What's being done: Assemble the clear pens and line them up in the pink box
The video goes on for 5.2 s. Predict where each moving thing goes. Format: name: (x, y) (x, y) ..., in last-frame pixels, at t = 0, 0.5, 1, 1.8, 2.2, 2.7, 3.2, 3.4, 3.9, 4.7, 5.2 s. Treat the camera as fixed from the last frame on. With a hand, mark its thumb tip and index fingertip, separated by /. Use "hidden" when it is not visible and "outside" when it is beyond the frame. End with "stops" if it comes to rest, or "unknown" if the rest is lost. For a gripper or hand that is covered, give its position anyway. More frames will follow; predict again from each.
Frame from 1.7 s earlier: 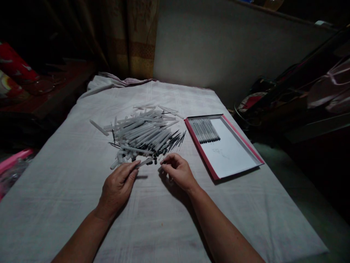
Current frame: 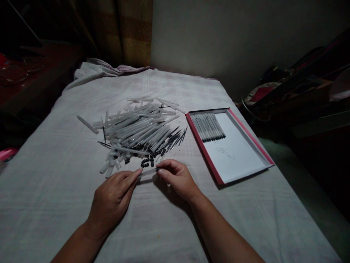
clear pen barrel: (144, 173) (149, 171) (151, 168) (152, 168) (152, 168) (152, 168) (152, 170) (151, 172) (155, 162) (150, 165) (148, 172)
black pen tip: (157, 169) (161, 166) (162, 164) (163, 164) (163, 165) (163, 164) (163, 165) hidden hidden hidden hidden
clear pen cap: hidden hidden hidden hidden hidden hidden hidden hidden (114, 161) (123, 160) (134, 170)
left hand: (135, 183)/(143, 170) (139, 175)/(147, 165) (144, 172)/(147, 163) (145, 171)/(148, 163) (145, 171)/(148, 163) (145, 171)/(148, 163) (145, 173)/(150, 164) (143, 172)/(147, 163) (116, 161)/(108, 161) (119, 169)/(125, 159) (132, 176)/(136, 168)
right hand: (156, 172)/(156, 169) (161, 162)/(166, 177) (163, 167)/(161, 165) (164, 166)/(163, 165) (164, 166)/(163, 166) (164, 168)/(162, 164) (162, 168)/(159, 163) (161, 169)/(158, 168) (168, 160)/(171, 157) (168, 163)/(163, 161) (161, 174)/(158, 171)

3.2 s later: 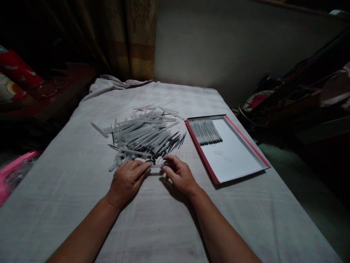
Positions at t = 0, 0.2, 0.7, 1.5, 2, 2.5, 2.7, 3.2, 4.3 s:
clear pen barrel: (154, 167) (153, 168) (157, 159) (152, 161) (150, 168) (153, 175) (153, 175) (152, 174) (217, 127)
clear pen cap: hidden hidden (121, 161) (129, 160) (138, 168) hidden hidden hidden hidden
left hand: (148, 171)/(152, 164) (146, 170)/(150, 163) (123, 161)/(116, 161) (126, 166)/(131, 158) (136, 174)/(140, 167) (145, 179)/(148, 176) (144, 178)/(148, 176) (145, 177)/(148, 174) (144, 173)/(147, 167)
right hand: (163, 167)/(160, 163) (162, 168)/(159, 168) (168, 159)/(171, 158) (167, 161)/(164, 161) (162, 172)/(159, 170) (160, 178)/(162, 186) (160, 178)/(164, 187) (160, 177)/(162, 185) (220, 130)/(217, 127)

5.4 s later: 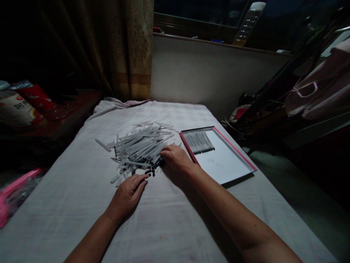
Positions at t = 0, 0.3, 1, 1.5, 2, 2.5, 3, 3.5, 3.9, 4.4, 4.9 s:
clear pen barrel: (157, 153) (156, 154) (146, 176) (142, 172) (143, 172) (142, 172) (137, 170) (144, 172) (149, 174) (150, 175) (150, 177)
thin pen refill: hidden hidden hidden (167, 155) (173, 147) (167, 156) hidden hidden hidden hidden hidden
black pen tip: hidden hidden hidden hidden hidden hidden (154, 173) (159, 168) (161, 172) (162, 173) (161, 175)
left hand: (145, 183)/(148, 177) (145, 183)/(149, 178) (143, 183)/(145, 175) (138, 179)/(142, 172) (138, 179)/(141, 172) (138, 179)/(142, 172) (135, 177)/(137, 171) (138, 180)/(142, 172) (141, 181)/(144, 174) (142, 182)/(145, 174) (143, 183)/(146, 177)
right hand: (163, 155)/(159, 155) (159, 158)/(159, 159) (148, 174)/(149, 174) (169, 154)/(166, 155) (170, 148)/(171, 149) (163, 158)/(166, 157) (155, 176)/(153, 174) (160, 172)/(156, 170) (160, 173)/(158, 170) (164, 174)/(157, 171) (162, 175)/(158, 176)

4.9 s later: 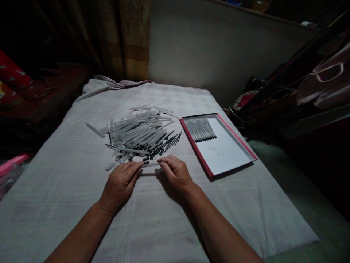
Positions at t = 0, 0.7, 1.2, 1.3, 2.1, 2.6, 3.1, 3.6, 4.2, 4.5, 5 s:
clear pen barrel: (148, 165) (150, 166) (149, 165) (149, 165) (150, 165) (150, 167) (153, 160) (152, 163) (143, 171) (143, 174) (143, 175)
clear pen cap: hidden hidden hidden hidden hidden hidden (117, 162) (115, 169) (125, 173) (134, 176) hidden
left hand: (140, 171)/(144, 165) (141, 172)/(144, 166) (141, 171)/(144, 165) (141, 171)/(144, 165) (140, 172)/(145, 166) (141, 173)/(145, 166) (118, 164)/(118, 160) (117, 170)/(113, 168) (125, 176)/(125, 172) (133, 179)/(135, 174) (133, 179)/(136, 176)
right hand: (161, 163)/(156, 164) (161, 164)/(163, 170) (162, 166)/(160, 164) (162, 166)/(161, 165) (163, 164)/(162, 169) (163, 164)/(164, 172) (162, 165)/(158, 164) (161, 166)/(156, 164) (156, 172)/(152, 171) (155, 177)/(151, 175) (153, 177)/(150, 182)

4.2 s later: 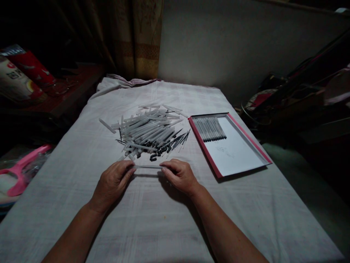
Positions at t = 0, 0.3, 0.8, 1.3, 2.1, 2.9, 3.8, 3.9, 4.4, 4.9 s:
clear pen barrel: (151, 167) (151, 170) (150, 170) (151, 170) (225, 125) (223, 127) stops
clear pen cap: (134, 167) (141, 171) hidden hidden hidden hidden hidden hidden hidden hidden
clear pen barrel: hidden hidden hidden hidden hidden hidden (164, 130) (164, 130) (153, 148) (138, 161)
left hand: (134, 170)/(133, 166) (141, 174)/(143, 169) (141, 173)/(144, 171) (142, 173)/(145, 172) (141, 166)/(141, 160) (140, 167)/(141, 162) (138, 167)/(141, 163) (138, 167)/(141, 163) (136, 167)/(138, 159) (135, 168)/(139, 160)
right hand: (163, 169)/(159, 168) (162, 173)/(158, 171) (160, 173)/(157, 178) (159, 173)/(157, 180) (230, 130)/(228, 125) (225, 129)/(222, 126) (170, 133)/(167, 131) (170, 133)/(168, 132) (155, 152)/(152, 149) (143, 164)/(139, 161)

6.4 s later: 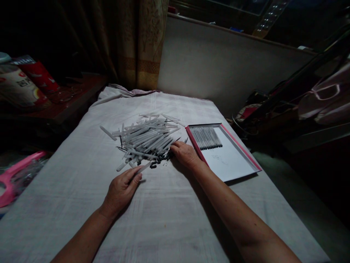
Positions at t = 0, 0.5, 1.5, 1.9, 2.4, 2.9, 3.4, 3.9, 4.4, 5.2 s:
clear pen barrel: (141, 169) (144, 171) (138, 169) (151, 176) (153, 177) stops
thin pen refill: (174, 144) (171, 156) hidden hidden hidden hidden hidden hidden hidden hidden
black pen tip: hidden hidden (154, 164) (161, 174) (160, 175) (162, 176) stops
left hand: (140, 175)/(142, 168) (142, 177)/(145, 169) (137, 175)/(141, 164) (146, 183)/(149, 175) (147, 184)/(150, 176) stops
right hand: (174, 150)/(170, 150) (169, 155)/(171, 156) (156, 168)/(153, 168) (161, 176)/(159, 173) (162, 177)/(158, 178) (163, 179)/(161, 179) (162, 180)/(161, 179) (163, 180)/(161, 179) (162, 180)/(160, 178) (163, 179)/(161, 183)

